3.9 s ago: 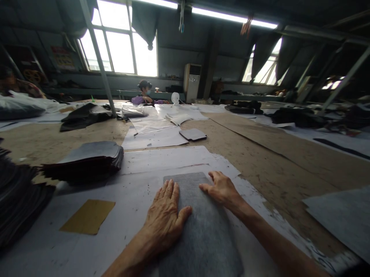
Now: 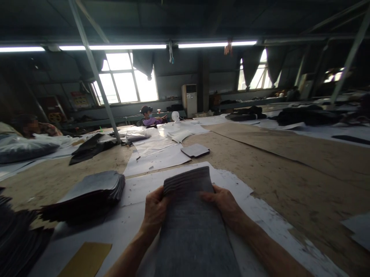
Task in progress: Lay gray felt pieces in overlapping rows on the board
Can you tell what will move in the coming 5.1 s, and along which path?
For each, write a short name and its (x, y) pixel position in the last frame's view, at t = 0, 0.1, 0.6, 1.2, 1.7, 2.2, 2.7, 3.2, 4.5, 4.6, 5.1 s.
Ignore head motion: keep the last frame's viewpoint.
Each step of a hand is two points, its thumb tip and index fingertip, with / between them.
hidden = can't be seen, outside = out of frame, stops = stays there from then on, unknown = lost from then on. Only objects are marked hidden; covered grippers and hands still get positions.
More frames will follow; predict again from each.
large fanned stack of gray felt pieces: (194, 227) (193, 226) (195, 235) (195, 243) (192, 225) (193, 235) (192, 250) (193, 256) (193, 253) (193, 253) (193, 231)
left hand: (176, 193)/(174, 186) (175, 191)/(175, 185) (177, 192)/(179, 187) (178, 202)/(176, 193) (180, 204)/(181, 195) (172, 196)/(162, 182) (171, 202)/(170, 191) (166, 204)/(167, 196) (174, 221)/(167, 221) (174, 223)/(169, 219) (176, 207)/(174, 200)
right hand: (201, 194)/(198, 188) (201, 196)/(200, 188) (200, 196)/(201, 190) (202, 199)/(200, 195) (201, 192)/(201, 191) (209, 193)/(217, 178) (208, 198)/(204, 191) (193, 235)/(187, 217) (209, 228)/(202, 209) (209, 226)/(200, 206) (206, 202)/(201, 198)

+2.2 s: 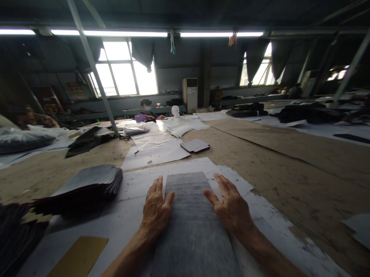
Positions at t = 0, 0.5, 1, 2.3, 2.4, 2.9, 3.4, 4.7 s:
large fanned stack of gray felt pieces: (191, 231) (190, 246) (191, 252) (191, 249) (191, 249) (192, 228) (198, 223) (194, 222)
left hand: (171, 192)/(161, 177) (169, 198)/(169, 186) (164, 200)/(166, 191) (173, 216)/(164, 216) (172, 219)/(167, 215) (175, 203)/(173, 196) (176, 206)/(178, 192) (180, 212)/(180, 209)
right hand: (209, 189)/(217, 174) (207, 194)/(203, 187) (192, 231)/(186, 213) (209, 225)/(202, 206) (208, 223)/(199, 202) (207, 199)/(201, 195) (207, 198)/(202, 195) (210, 202)/(204, 194)

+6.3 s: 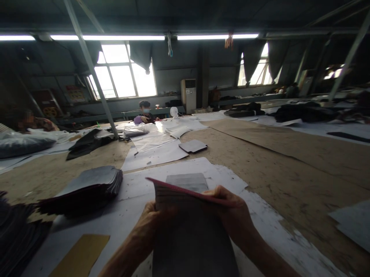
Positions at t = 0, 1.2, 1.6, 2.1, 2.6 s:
large fanned stack of gray felt pieces: (192, 232) (191, 214) (189, 206) (191, 211) (189, 212)
left hand: (179, 207)/(182, 205) (178, 206)/(178, 203) (181, 207)/(180, 201) (179, 205)/(179, 198) (178, 204)/(176, 200)
right hand: (202, 203)/(207, 199) (202, 207)/(198, 193) (204, 209)/(198, 191) (204, 194)/(200, 186) (204, 200)/(202, 191)

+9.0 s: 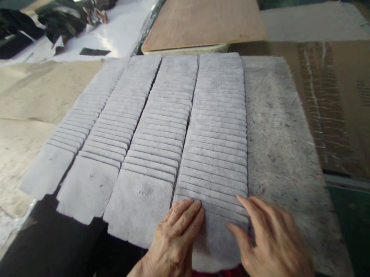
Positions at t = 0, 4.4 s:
left hand: (192, 235)/(204, 212) (271, 141)/(256, 142)
right hand: (233, 216)/(239, 197) (353, 151)/(329, 150)

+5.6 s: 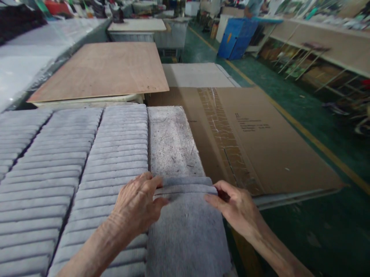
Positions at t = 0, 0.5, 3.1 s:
small stack of gray felt pieces: (186, 227) (187, 227) (170, 121)
left hand: (161, 193)/(160, 190) (158, 190)/(157, 197) (152, 113)/(148, 115)
right hand: (208, 194)/(211, 196) (210, 194)/(213, 201) (180, 108)/(184, 112)

